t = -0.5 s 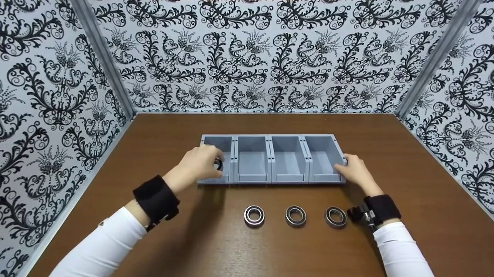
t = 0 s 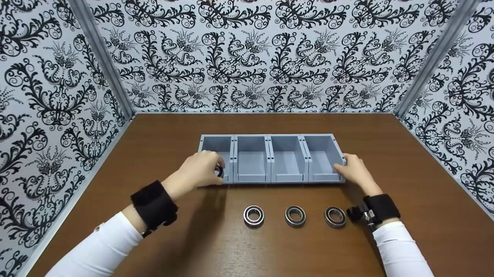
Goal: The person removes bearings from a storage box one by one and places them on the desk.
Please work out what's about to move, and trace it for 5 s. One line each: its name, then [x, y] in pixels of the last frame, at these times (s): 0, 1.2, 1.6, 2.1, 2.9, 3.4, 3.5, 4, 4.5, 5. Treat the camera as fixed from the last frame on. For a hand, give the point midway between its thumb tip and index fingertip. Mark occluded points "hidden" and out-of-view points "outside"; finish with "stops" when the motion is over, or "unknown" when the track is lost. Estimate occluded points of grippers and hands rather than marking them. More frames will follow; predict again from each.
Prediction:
black and silver ball bearing: [218, 171] [218, 190] [219, 195] [219, 202] [218, 213] stops
left hand: [221, 178] [219, 198] [220, 203] [220, 210] [218, 221] [219, 222] [219, 223] stops

